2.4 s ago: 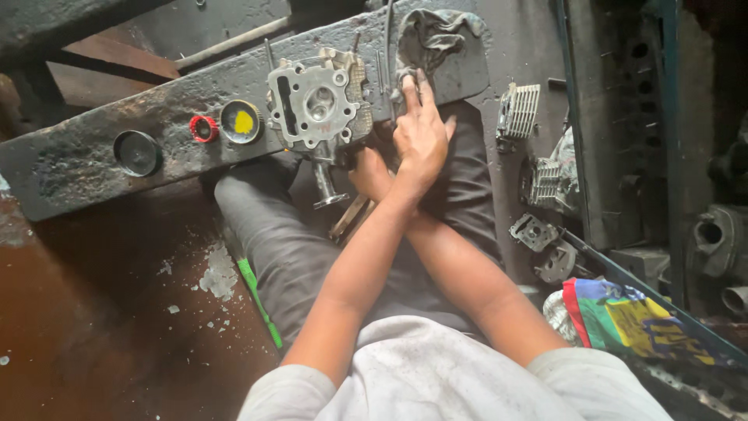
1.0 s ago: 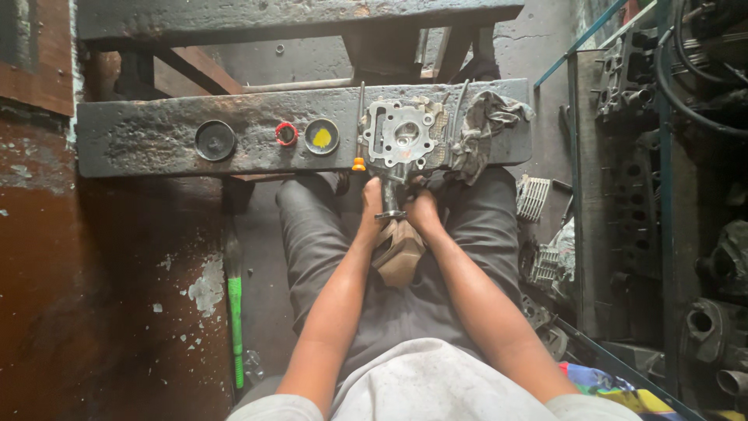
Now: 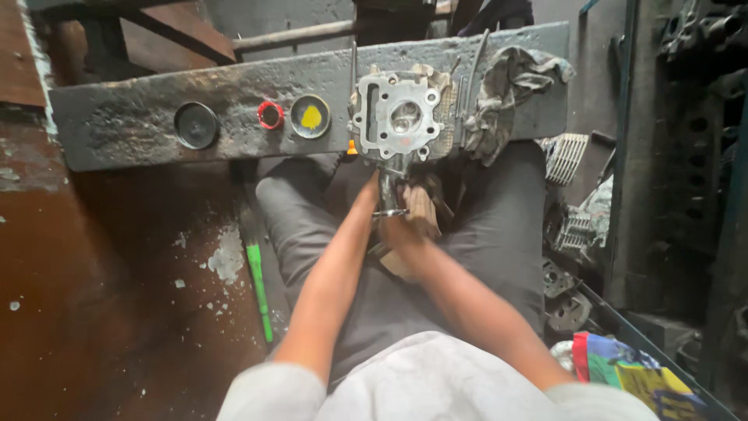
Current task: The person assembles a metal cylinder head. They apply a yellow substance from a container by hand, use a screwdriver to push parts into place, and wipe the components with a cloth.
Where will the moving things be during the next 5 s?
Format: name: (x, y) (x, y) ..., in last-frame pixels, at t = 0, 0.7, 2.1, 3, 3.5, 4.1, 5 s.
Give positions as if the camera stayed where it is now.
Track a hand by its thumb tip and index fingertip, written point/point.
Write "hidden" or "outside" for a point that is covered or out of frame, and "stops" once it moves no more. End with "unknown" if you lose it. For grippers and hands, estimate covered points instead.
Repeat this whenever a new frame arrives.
metal cylinder head: (400, 116) (400, 116) (400, 116) (400, 116) (414, 141) (390, 149) (386, 192)
grey cloth rag: (505, 96) (505, 96) (505, 96) (505, 96) (527, 105) (423, 141) (438, 246)
left hand: (399, 169)/(405, 170) (389, 189)/(400, 191) (393, 207)/(404, 200) (406, 212)/(416, 207) (405, 213)/(393, 191) (400, 220)/(397, 189) (411, 281)/(397, 242)
right hand: (401, 181)/(396, 178) (411, 166)/(407, 161) (419, 166)/(415, 157) (494, 197)/(494, 191) (501, 146)/(520, 130) (405, 169)/(411, 149) (440, 316)/(449, 312)

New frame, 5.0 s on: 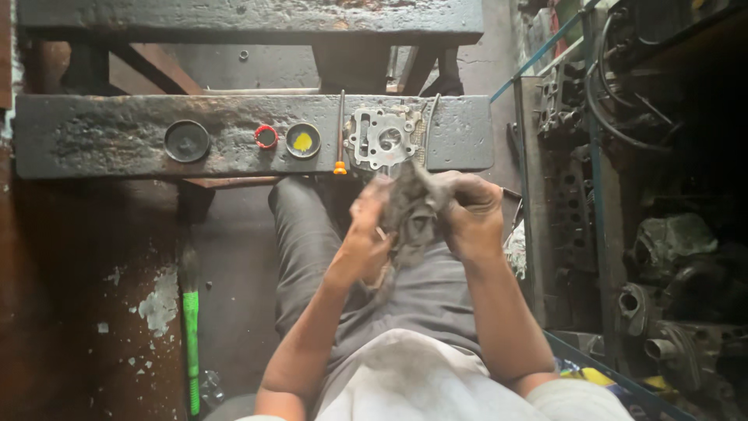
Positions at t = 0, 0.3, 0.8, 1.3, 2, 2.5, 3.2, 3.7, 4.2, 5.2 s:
grey cloth rag: (413, 213) (404, 216) (396, 236) (411, 257) (453, 245) (446, 291) (429, 313) (421, 324) (483, 271) (442, 232)
steel engine valve: hidden hidden (387, 215) (402, 224) (427, 261) (433, 262) (436, 270) (421, 235) (321, 170) (282, 153)
left hand: (396, 233)/(388, 195) (349, 230)/(360, 229) (389, 227)/(397, 229) (395, 247)/(395, 216) (408, 246)/(414, 228) (458, 274)/(432, 260) (433, 252)/(440, 247) (448, 248)/(421, 242) (326, 164)/(318, 159) (322, 125)/(305, 110)
right hand: (446, 186)/(452, 179) (453, 218)/(455, 219) (427, 266)/(412, 255) (440, 274)/(440, 259) (468, 275)/(466, 248) (469, 287)/(465, 256) (441, 288)/(433, 251) (441, 275)/(420, 252) (486, 227)/(449, 224) (463, 211)/(430, 194)

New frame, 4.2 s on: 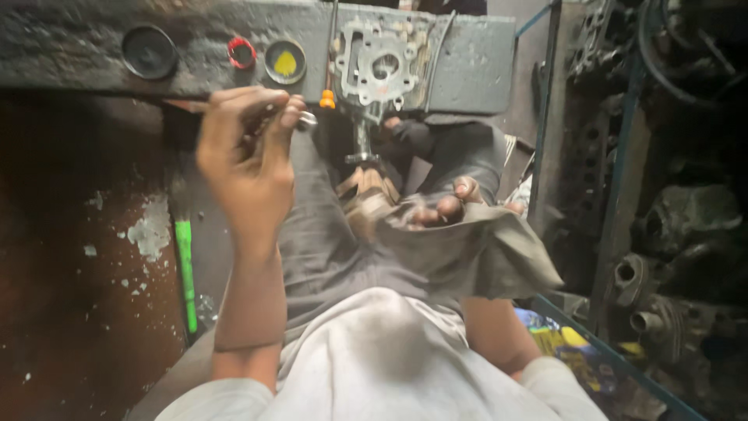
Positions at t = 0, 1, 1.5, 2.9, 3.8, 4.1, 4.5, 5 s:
grey cloth rag: (479, 246) (443, 186) (486, 188) (331, 197) (357, 180) (362, 187) (363, 194) (378, 182)
steel engine valve: (294, 115) (264, 91) (256, 85) stops
steel engine valve: hidden hidden hidden (298, 163) (228, 81) (232, 82) (240, 94) (240, 94)
left hand: (294, 110)/(283, 102) (310, 53)/(289, 31) (420, 66)/(417, 47) (275, 152)/(291, 157) (235, 81)/(229, 72) (236, 81)/(229, 61) (300, 138)/(282, 109) (331, 133)/(316, 124)
right hand: (489, 203)/(446, 196) (464, 183)/(429, 156) (498, 183)/(479, 150) (340, 201)/(323, 189) (386, 179)/(376, 161) (383, 175)/(371, 163) (367, 196)/(377, 189) (408, 209)/(394, 189)

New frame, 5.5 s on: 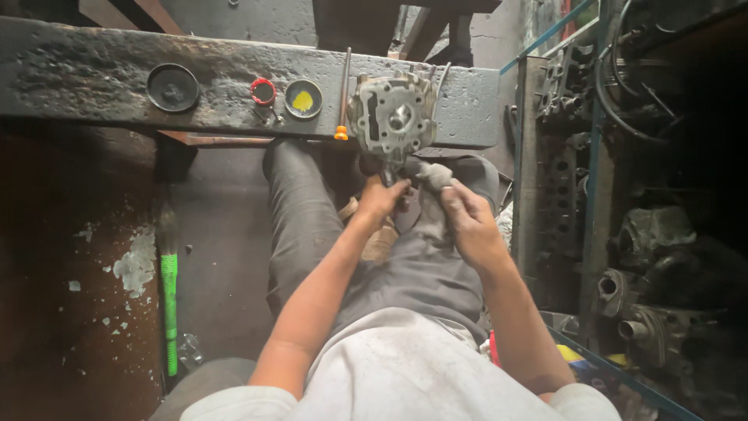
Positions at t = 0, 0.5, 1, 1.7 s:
metal cylinder head: (394, 115) (397, 121) (406, 127) (403, 130)
grey cloth rag: (432, 199) (395, 161) (411, 171) (406, 184)
left hand: (409, 180)/(408, 182) (391, 171)/(384, 170) (401, 173)/(400, 165) (397, 174)/(387, 171)
right hand: (451, 190)/(434, 179) (399, 150)/(407, 150) (411, 151)/(405, 154) (408, 170)/(407, 168)

